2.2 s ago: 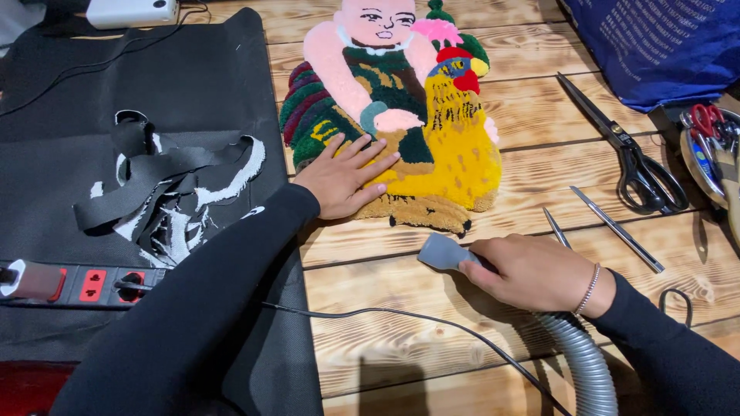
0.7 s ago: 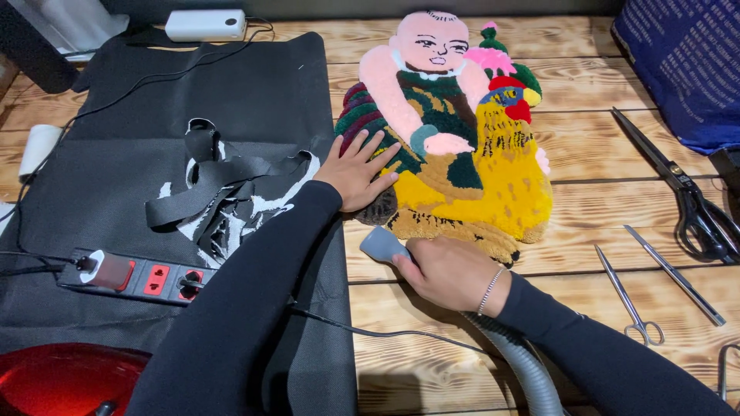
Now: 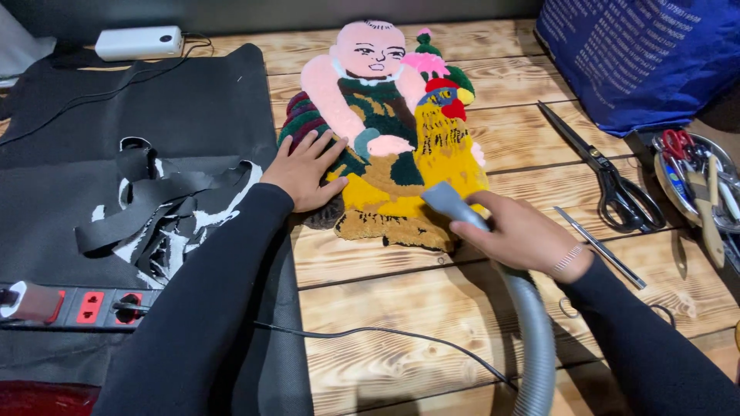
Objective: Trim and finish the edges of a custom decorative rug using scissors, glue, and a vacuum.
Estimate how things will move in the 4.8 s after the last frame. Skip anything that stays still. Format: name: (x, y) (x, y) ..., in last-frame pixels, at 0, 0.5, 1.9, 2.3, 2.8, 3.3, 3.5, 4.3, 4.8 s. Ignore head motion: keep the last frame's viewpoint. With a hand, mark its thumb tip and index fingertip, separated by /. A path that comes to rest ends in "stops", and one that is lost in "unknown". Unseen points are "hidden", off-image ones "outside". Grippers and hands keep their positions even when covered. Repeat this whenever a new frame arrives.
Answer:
grey vacuum hose with nozzle: (523, 294) (540, 270) (488, 291) (520, 302) (522, 297) (530, 357) (523, 376) (571, 374) (653, 383)
left hand: (345, 179)/(345, 140) (345, 171)/(339, 141) outside outside outside (339, 228)/(309, 208) (417, 211)/(395, 194) (463, 277)/(481, 211) (455, 267)/(475, 251)
right hand: (456, 233)/(468, 208) (458, 212)/(459, 205) (382, 192)/(380, 180) (429, 197)/(439, 182) (457, 191)/(468, 180) (487, 308)/(469, 306) (494, 334)/(467, 329) (534, 352)/(517, 312) (644, 321)/(669, 289)

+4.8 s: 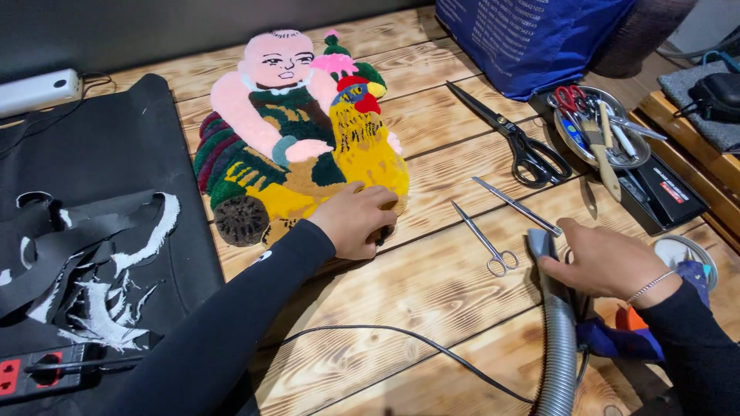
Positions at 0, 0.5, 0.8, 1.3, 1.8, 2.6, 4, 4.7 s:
tufted rug of child and rooster: (303, 142) (303, 142) (302, 147) (302, 138) (302, 138) (302, 138) (321, 148) (324, 142)
left hand: (373, 246)/(388, 228) (374, 219)/(389, 193) (370, 213)/(371, 190) (370, 247)/(370, 223) (365, 247)/(366, 206) (408, 231)/(401, 181) (347, 219)/(316, 183) (309, 206)/(281, 173)
right hand: (539, 264)/(560, 232) (445, 216)/(448, 193) (398, 220)/(392, 183) (394, 216)/(379, 201) (413, 217)/(388, 201) (442, 179)/(428, 153) (400, 111)/(406, 126) (426, 100)/(421, 119)

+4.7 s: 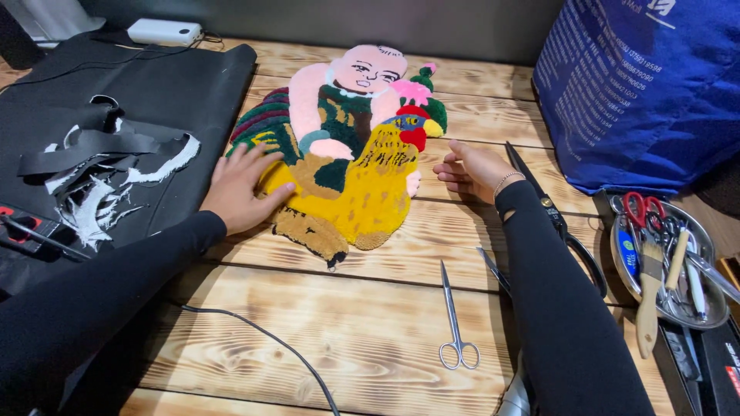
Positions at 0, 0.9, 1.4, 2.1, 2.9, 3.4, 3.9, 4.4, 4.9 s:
tufted rug of child and rooster: (338, 143) (315, 137) (321, 141) (331, 145) (316, 152) (264, 133) (299, 125) (319, 135) (325, 142)
small silver scissors: (452, 318) (452, 318) (452, 318) (452, 318) (452, 318) (452, 318) (452, 318) (452, 318) (448, 296)
left hand: (291, 194)/(284, 155) (225, 164)/(224, 144) (231, 158)/(232, 147) (289, 151)/(276, 154) (270, 176)/(275, 171) (261, 224)/(265, 166) (307, 172)/(315, 168) (314, 151)/(318, 156) (311, 155)/(318, 158)
right hand: (454, 141)/(445, 159) (284, 198)/(301, 152) (314, 236)/(303, 198) (347, 264)/(358, 223) (328, 257)/(331, 226) (333, 207)/(339, 196) (355, 193)/(352, 172) (479, 204)/(484, 197) (425, 300)/(448, 289)

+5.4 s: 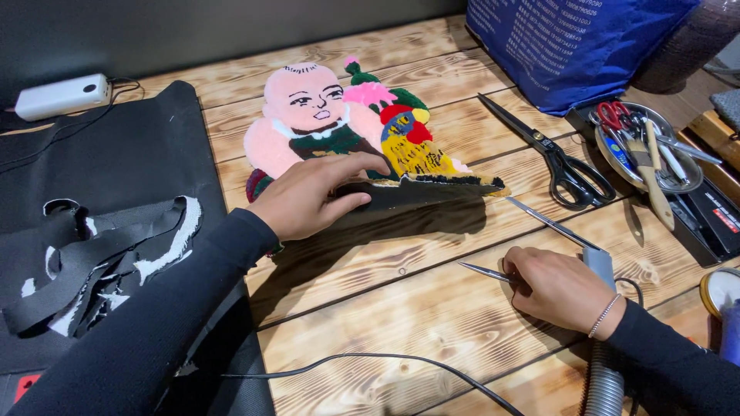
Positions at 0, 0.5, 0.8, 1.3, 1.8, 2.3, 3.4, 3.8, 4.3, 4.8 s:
tufted rug of child and rooster: (361, 153) (355, 152) (353, 154) (357, 163) (360, 171) (361, 176) (362, 178) (362, 177) (367, 174) (362, 165)
small silver scissors: (499, 275) (488, 275) (488, 266) (487, 263) (488, 275) (491, 281) (496, 325) (521, 312) (511, 229) (496, 178)
left hand: (366, 200)/(383, 167) (371, 209)/(394, 189) (371, 211)/(394, 190) (378, 237)/(402, 216) (375, 250)/(417, 242) (380, 271)/(405, 257) (388, 280)/(413, 258) (389, 285)/(421, 266) (397, 279)/(412, 260) (388, 237)/(406, 221)
right hand: (511, 290)/(509, 266) (504, 290)/(493, 270) (491, 283)/(485, 271) (491, 283)/(478, 275) (493, 295)/(485, 296) (517, 289)/(494, 299) (519, 352)/(529, 365) (553, 330)/(551, 342) (520, 277)/(512, 268) (495, 227)/(498, 200)

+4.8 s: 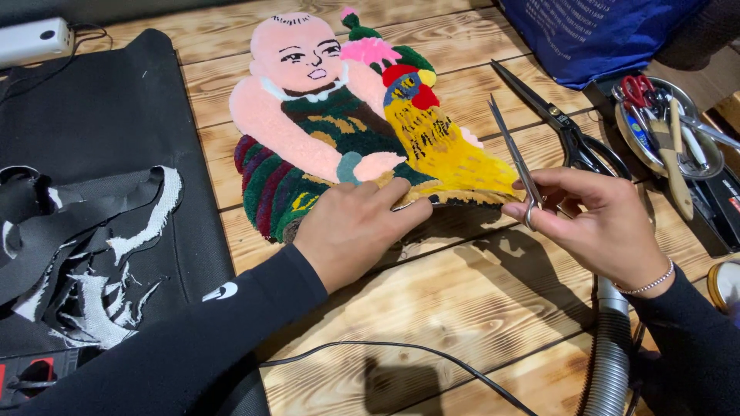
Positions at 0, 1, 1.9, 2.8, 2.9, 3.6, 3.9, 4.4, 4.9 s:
tufted rug of child and rooster: (370, 141) (354, 114) (347, 111) (346, 113) stops
small silver scissors: (518, 162) (499, 187) (494, 191) (491, 196) (493, 196) (493, 188) (493, 189) (491, 189) (481, 187)
left hand: (397, 224)/(419, 208) (393, 192)/(425, 168) (392, 193)/(421, 171) stops
right hand: (515, 216)/(519, 186) (542, 221)/(551, 187) (539, 219)/(542, 185) (551, 214)/(547, 187) (556, 217)/(546, 186) (557, 210)/(551, 180) (555, 208)/(550, 178) (556, 208)/(544, 179) (548, 205)/(531, 179)

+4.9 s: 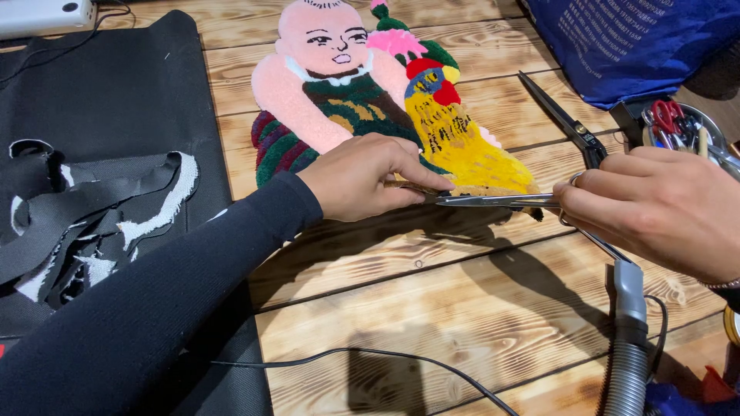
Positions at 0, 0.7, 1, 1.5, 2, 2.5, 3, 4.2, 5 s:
small silver scissors: (509, 201) (505, 204) (504, 205) (507, 211) (503, 211) (501, 211) (500, 213) stops
right hand: (578, 226)/(562, 198) (577, 226)/(555, 197) (588, 227)/(554, 198) (576, 233)/(563, 208) (565, 236)/(567, 217) (570, 243)/(568, 219) (562, 246)/(563, 221) (561, 249)/(565, 223) (563, 248)/(552, 220)

